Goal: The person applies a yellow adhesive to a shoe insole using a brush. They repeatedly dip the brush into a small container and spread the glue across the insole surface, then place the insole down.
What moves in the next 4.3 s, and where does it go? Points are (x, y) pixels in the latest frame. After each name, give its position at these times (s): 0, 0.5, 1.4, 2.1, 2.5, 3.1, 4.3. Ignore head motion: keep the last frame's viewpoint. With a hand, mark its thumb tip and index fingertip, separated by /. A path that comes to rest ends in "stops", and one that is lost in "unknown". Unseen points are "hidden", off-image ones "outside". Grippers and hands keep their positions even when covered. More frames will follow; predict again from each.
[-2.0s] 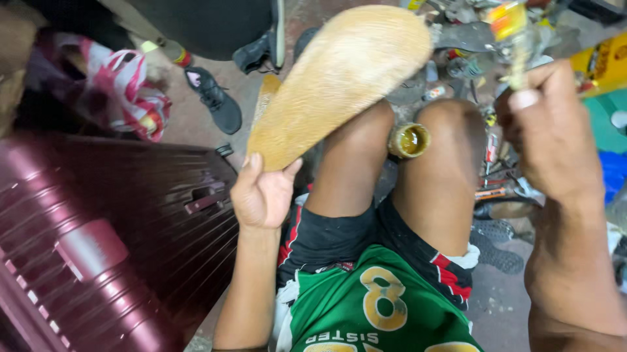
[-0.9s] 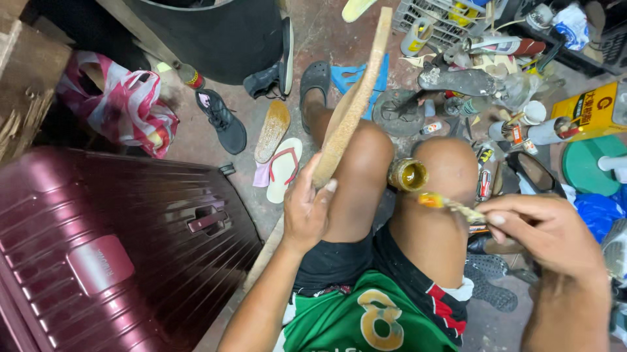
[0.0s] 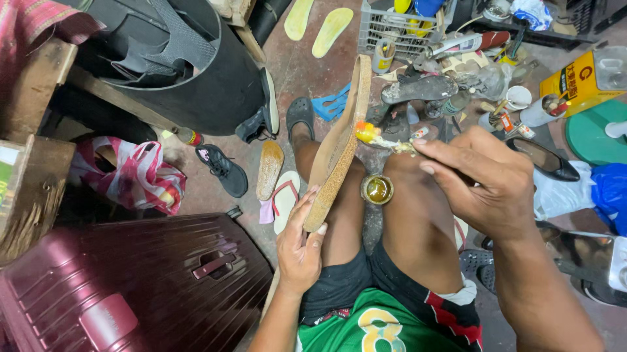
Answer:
tan cork insole: (341, 145) (335, 145) (334, 150) (327, 150) (325, 149) (318, 145) (325, 138)
glue-crusted brush: (402, 147) (403, 154) (394, 163) (390, 155) (381, 170) (348, 209) (377, 194)
left hand: (322, 226)/(311, 198) (314, 229)/(305, 200) (305, 233)/(306, 211) (302, 233)/(300, 206) (305, 232)/(299, 203) (305, 225)/(294, 197) (313, 217)/(301, 187)
right hand: (424, 163)/(423, 138) (426, 171)/(425, 147) (421, 175)/(415, 154) (416, 169)/(410, 151) (401, 183)/(393, 164) (382, 221)/(359, 200) (394, 205)/(386, 187)

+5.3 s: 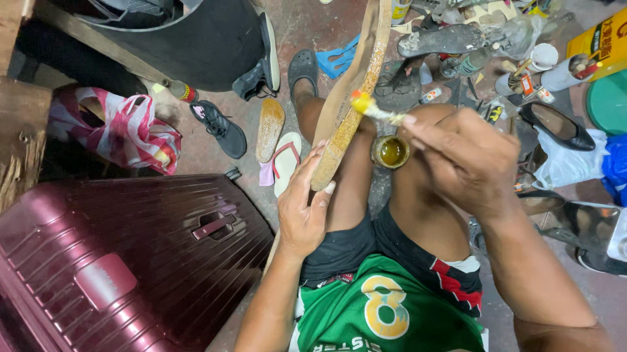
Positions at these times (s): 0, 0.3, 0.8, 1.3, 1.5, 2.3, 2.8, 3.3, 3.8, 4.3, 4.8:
tan cork insole: (353, 93) (352, 96) (350, 94) (348, 95) (346, 95) (346, 96) (356, 102) (331, 100) (342, 90) (356, 93) (370, 90)
glue-crusted brush: (395, 118) (401, 123) (391, 131) (373, 154) (369, 155) (388, 166) (369, 151) (387, 167) (351, 180) (409, 151) (418, 136)
left hand: (328, 185)/(319, 152) (328, 186)/(317, 153) (326, 185)/(314, 152) (325, 185)/(315, 150) (325, 184)/(315, 150) (326, 181)/(315, 147) (328, 189)/(323, 154) (319, 183)/(304, 151) (301, 182)/(301, 143) (319, 183)/(329, 141) (342, 188)/(340, 145)
right hand: (413, 140)/(410, 124) (422, 142)/(420, 121) (411, 145)/(402, 129) (399, 168)/(386, 148) (391, 171)/(379, 152) (412, 185)/(399, 162) (391, 172)/(382, 152) (410, 185)/(400, 164) (386, 193)/(361, 176) (365, 178)/(374, 160) (367, 171)/(389, 161)

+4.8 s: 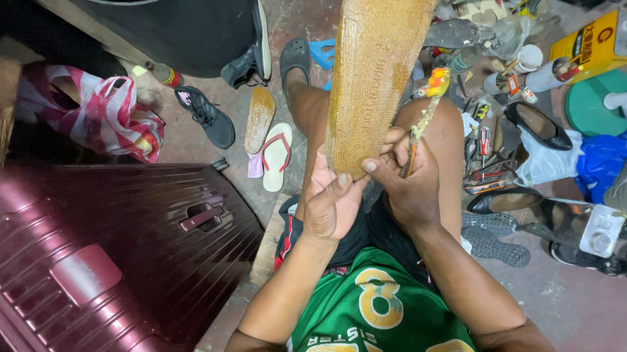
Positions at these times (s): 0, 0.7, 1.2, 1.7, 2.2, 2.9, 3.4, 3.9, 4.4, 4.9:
tan cork insole: (374, 78) (359, 60) (348, 64) (343, 67) (345, 73) (351, 73) (345, 76) (317, 80) (312, 84) (348, 74)
glue-crusted brush: (419, 127) (447, 117) (383, 125) (369, 130) (374, 137) (383, 102) (412, 82) (452, 122) (396, 151) (445, 86)
left hand: (344, 177)/(341, 134) (337, 154)/(339, 143) (330, 151)/(327, 141) (328, 151)/(323, 141) (328, 153)/(325, 143) (310, 167)/(314, 154) (311, 173)/(310, 165) (291, 173)/(291, 163) (285, 175)/(285, 166) (307, 172)/(307, 162)
right hand: (367, 161)/(390, 152) (439, 137)/(422, 143) (398, 147)/(399, 124) (386, 153)/(379, 132) (395, 160)/(386, 140) (397, 122)/(393, 100) (428, 104)/(432, 80) (461, 134)/(463, 110) (412, 159)/(421, 160) (469, 106)/(477, 85)

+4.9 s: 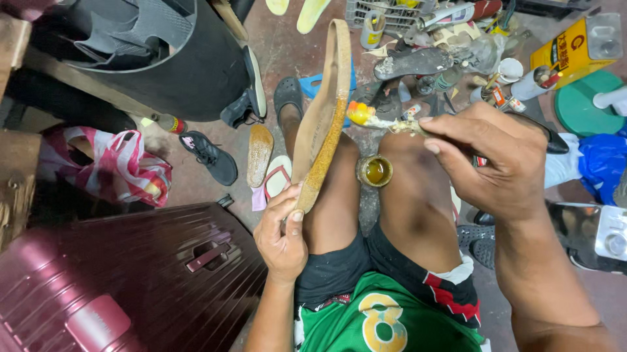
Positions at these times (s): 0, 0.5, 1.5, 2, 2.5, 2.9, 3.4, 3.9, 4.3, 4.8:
tan cork insole: (325, 117) (324, 118) (320, 109) (291, 116) (289, 125) (310, 110) (338, 103) (324, 171) (311, 196) (310, 195)
glue-crusted brush: (407, 125) (396, 127) (341, 178) (415, 166) (418, 186) (420, 198) (447, 143) (378, 212) (340, 247) (342, 262)
left hand: (297, 210)/(297, 201) (296, 213)/(296, 204) (272, 198)/(281, 189) (257, 199)/(264, 187) (252, 205)/(259, 191) (265, 184)/(272, 173) (282, 176)/(295, 153) (267, 231)/(281, 215) (258, 253)/(274, 237) (258, 252)/(273, 238)
right hand: (432, 140)/(433, 123) (421, 143)/(421, 126) (365, 182)/(352, 166) (433, 178)/(429, 163) (399, 176)/(405, 174) (440, 195)/(430, 190) (458, 162)/(456, 143) (395, 225)/(383, 206) (367, 257)/(349, 237) (372, 271)/(351, 253)

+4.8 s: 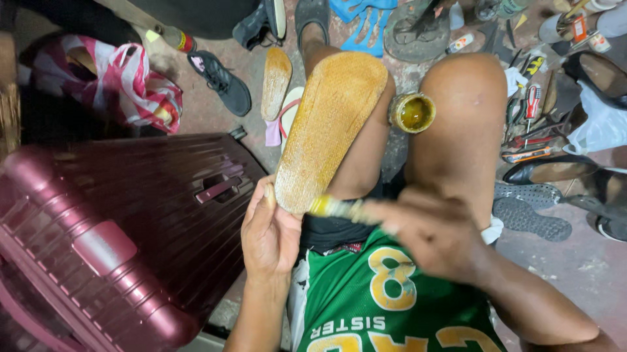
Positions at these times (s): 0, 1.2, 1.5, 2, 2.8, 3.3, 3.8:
tan cork insole: (328, 129) (334, 115) (335, 101) (334, 94) (318, 83) (327, 52) (328, 53)
glue-crusted brush: (358, 210) (343, 214) (337, 201) (333, 213) (444, 119) (368, 147) (372, 163)
left hand: (264, 189)/(282, 175) (270, 175)/(285, 164) (272, 172)/(286, 159) (275, 168)/(288, 156) (264, 163)/(275, 151) (278, 138)/(289, 125) (278, 132)/(289, 118)
right hand: (391, 223)/(370, 201) (383, 222)/(362, 207) (370, 212)/(351, 193) (370, 218)/(348, 200) (472, 123)/(466, 116) (391, 161)/(378, 140) (397, 179)/(382, 157)

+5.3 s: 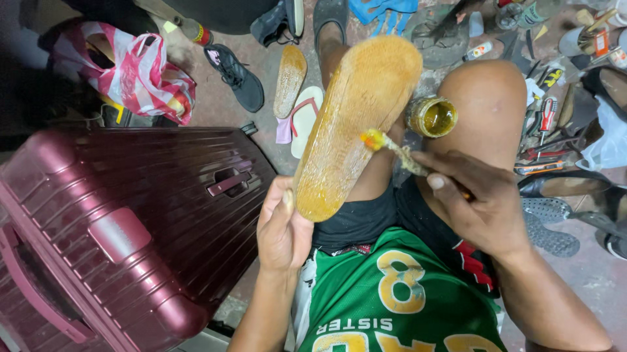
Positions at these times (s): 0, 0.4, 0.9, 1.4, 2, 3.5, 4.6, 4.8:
tan cork insole: (355, 125) (350, 155) (346, 149) (344, 145) (336, 145) (329, 152) stops
glue-crusted brush: (409, 161) (369, 161) (356, 215) (363, 188) (465, 126) (392, 153) (364, 192) (391, 152)
left hand: (285, 193)/(296, 184) (284, 210)/(298, 200) (274, 200)/(288, 191) (272, 194)/(287, 185) (264, 188)/(278, 181) (253, 188)/(267, 182) (252, 189)/(265, 180) (254, 188)/(267, 185)
right hand: (430, 178)/(419, 158) (393, 184)/(372, 165) (387, 229)/(364, 210) (395, 216)/(369, 192) (488, 147)/(496, 147) (408, 185)/(394, 161) (395, 208)/(380, 189) (406, 183)/(393, 157)

